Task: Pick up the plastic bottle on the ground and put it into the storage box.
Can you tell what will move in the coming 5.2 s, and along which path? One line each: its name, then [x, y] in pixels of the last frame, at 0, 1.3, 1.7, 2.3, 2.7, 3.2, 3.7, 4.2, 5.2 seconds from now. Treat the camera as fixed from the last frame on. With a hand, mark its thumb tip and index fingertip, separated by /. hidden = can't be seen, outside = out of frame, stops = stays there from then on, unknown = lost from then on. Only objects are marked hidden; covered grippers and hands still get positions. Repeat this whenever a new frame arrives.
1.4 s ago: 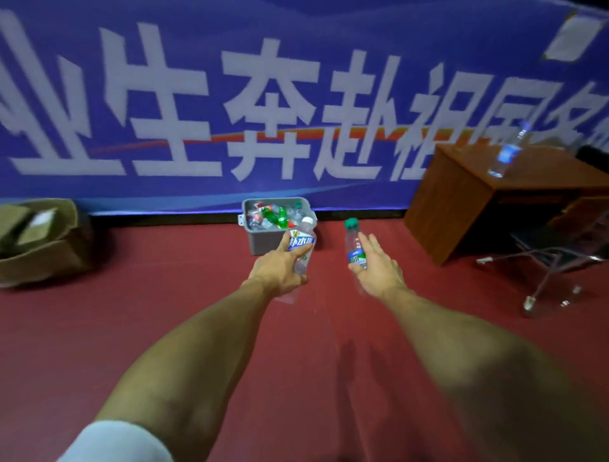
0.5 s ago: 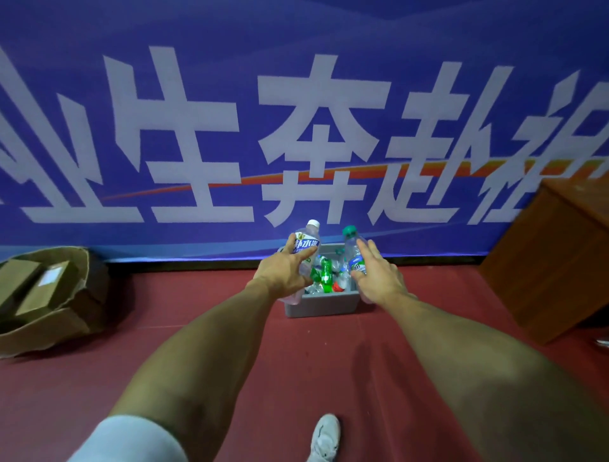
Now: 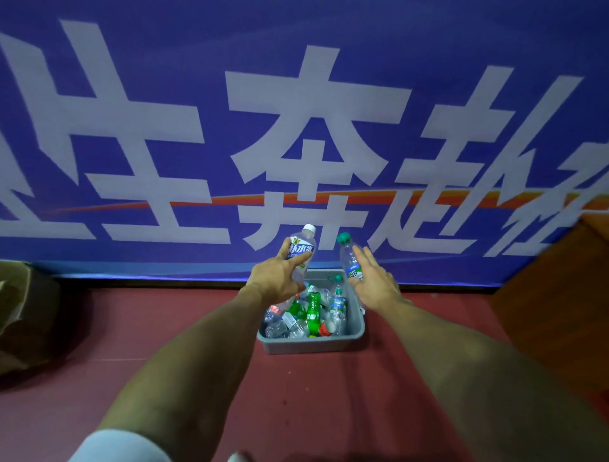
white-capped bottle with blue and white label: [299, 255] [329, 286] [335, 270] hidden hidden hidden hidden hidden hidden
green-capped bottle with blue-green label: [352, 265] [347, 303] [353, 292] [353, 292] hidden hidden hidden hidden hidden
left hand: [306, 284]/[310, 249] [334, 295]/[331, 279] [339, 274]/[335, 261] [405, 229]/[414, 211] [495, 309]/[521, 293] outside unknown
right hand: [353, 279]/[356, 244] [341, 308]/[352, 295] [359, 284]/[370, 270] [425, 247]/[448, 234] [532, 357]/[592, 362] outside unknown

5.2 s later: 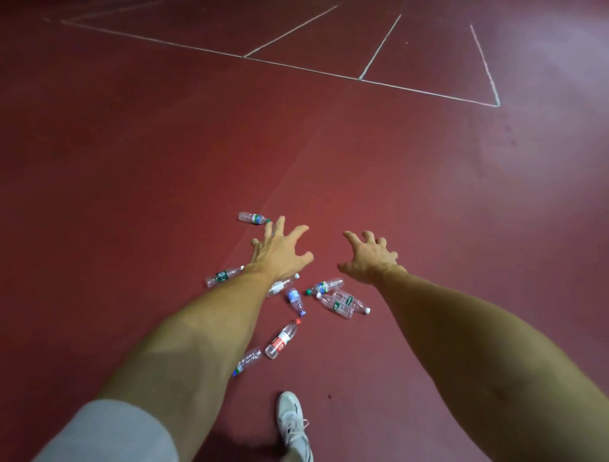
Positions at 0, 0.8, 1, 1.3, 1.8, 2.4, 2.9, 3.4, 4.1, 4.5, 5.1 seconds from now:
white-capped bottle with dark green label: [335, 306] [335, 306] [335, 306] [335, 306] [335, 306] [325, 308] [325, 308] [324, 307] [318, 237] [280, 210] outside
white-capped bottle with dark green label: [350, 302] [350, 302] [350, 302] [350, 302] [350, 302] [347, 302] [346, 303] [345, 302] [347, 228] [316, 185] [152, 458]
left hand: [307, 256]/[304, 229] [341, 216]/[331, 203] [344, 244]/[335, 231] [341, 283]/[333, 272] [337, 305]/[335, 299] [332, 314]/[328, 298] [329, 313]/[330, 299] [329, 311]/[329, 297] [329, 238]/[321, 220] [299, 204]/[277, 183] outside
right hand: [337, 268]/[344, 232] [354, 224]/[350, 203] [354, 251]/[349, 231] [348, 288]/[347, 269] [345, 303]/[341, 288] [343, 311]/[336, 292] [342, 310]/[334, 292] [342, 307]/[334, 290] [342, 234]/[331, 211] [315, 194]/[291, 168] outside

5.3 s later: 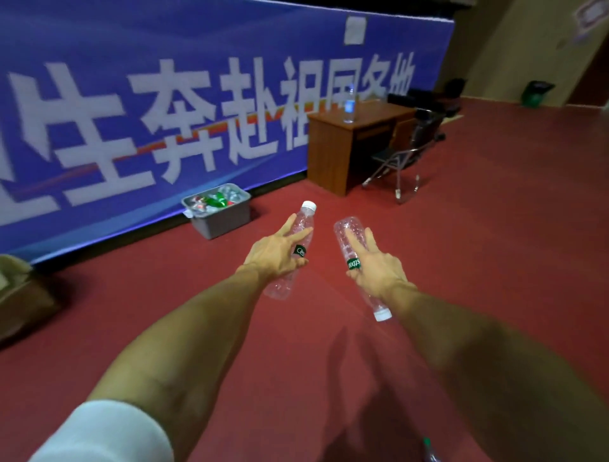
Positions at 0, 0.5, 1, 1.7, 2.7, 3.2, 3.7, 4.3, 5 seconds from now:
white-capped bottle with dark green label: [295, 251] [234, 201] [217, 162] [200, 136] [196, 157] [209, 189] [209, 169] [209, 169] hidden
white-capped bottle with dark green label: [360, 265] [281, 195] [255, 154] [224, 127] [212, 150] [217, 181] [213, 157] [213, 157] hidden
left hand: [311, 260]/[315, 225] [245, 209]/[244, 187] [225, 169]/[220, 152] [207, 142]/[202, 132] [202, 160]/[197, 155] [213, 188]/[208, 185] [207, 166]/[201, 165] [211, 115]/[210, 109] [290, 126]/[300, 120]
right hand: [354, 271]/[352, 227] [278, 206]/[270, 183] [252, 168]/[245, 150] [227, 142]/[216, 131] [213, 162]/[209, 155] [218, 188]/[214, 181] [217, 168]/[215, 163] [224, 121]/[227, 115] [297, 138]/[311, 128]

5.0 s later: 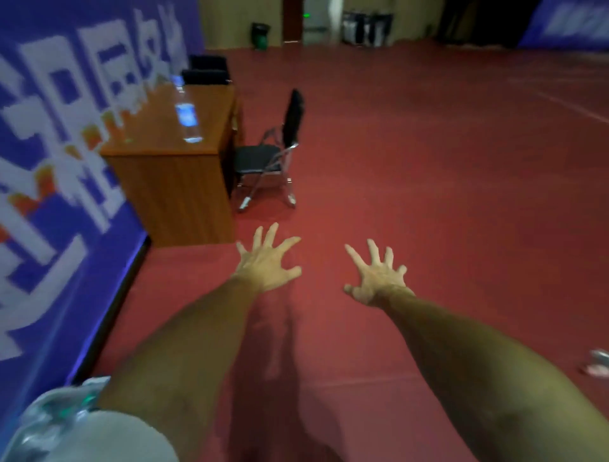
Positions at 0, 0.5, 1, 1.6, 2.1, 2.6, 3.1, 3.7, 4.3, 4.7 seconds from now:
left hand: [294, 268]/[293, 237] [602, 315]/[608, 282] outside outside outside outside outside outside outside outside
right hand: [335, 284]/[340, 242] outside outside outside outside outside outside outside outside outside

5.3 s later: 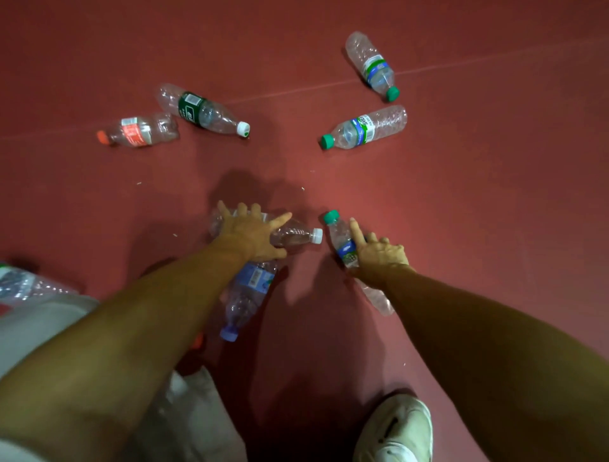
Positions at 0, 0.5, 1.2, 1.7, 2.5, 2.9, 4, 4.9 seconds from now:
white-capped bottle with white label: [266, 231] [277, 238] [288, 243] outside hidden hidden hidden hidden
green-capped bottle with blue-green label: [358, 262] [350, 267] [350, 263] outside hidden hidden hidden hidden
left hand: [286, 251]/[287, 207] [289, 250]/[294, 212] [298, 254]/[308, 211] outside unknown
right hand: [349, 267]/[357, 217] [340, 279]/[325, 232] [340, 273]/[333, 225] [368, 13]/outside unknown

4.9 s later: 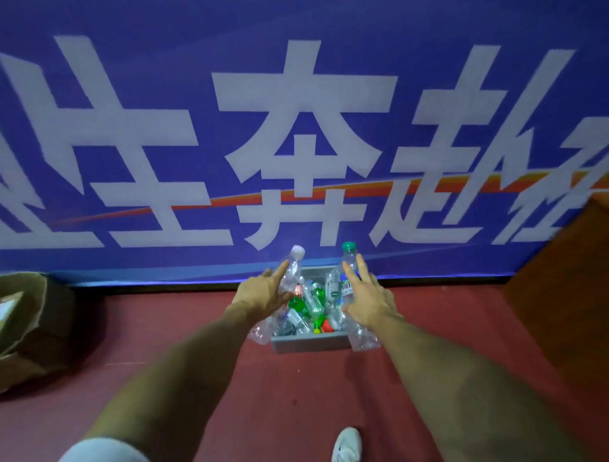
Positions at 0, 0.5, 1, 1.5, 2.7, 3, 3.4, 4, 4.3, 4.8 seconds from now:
white-capped bottle with white label: [280, 293] [299, 251] [290, 265] [291, 281] hidden hidden hidden hidden hidden hidden
green-capped bottle with blue-green label: [356, 296] [348, 240] [323, 262] [318, 277] [338, 244] hidden hidden hidden hidden hidden
left hand: [294, 292]/[288, 256] [310, 247]/[303, 226] [299, 261]/[290, 246] [304, 277]/[294, 265] [356, 204]/[357, 184] [409, 237]/[423, 213] [545, 381]/[591, 353] unknown
right hand: [347, 305]/[345, 257] [343, 253]/[337, 220] [319, 271]/[317, 246] [311, 281]/[314, 256] [381, 215]/[394, 195] [429, 263]/[459, 233] [578, 445]/outside unknown

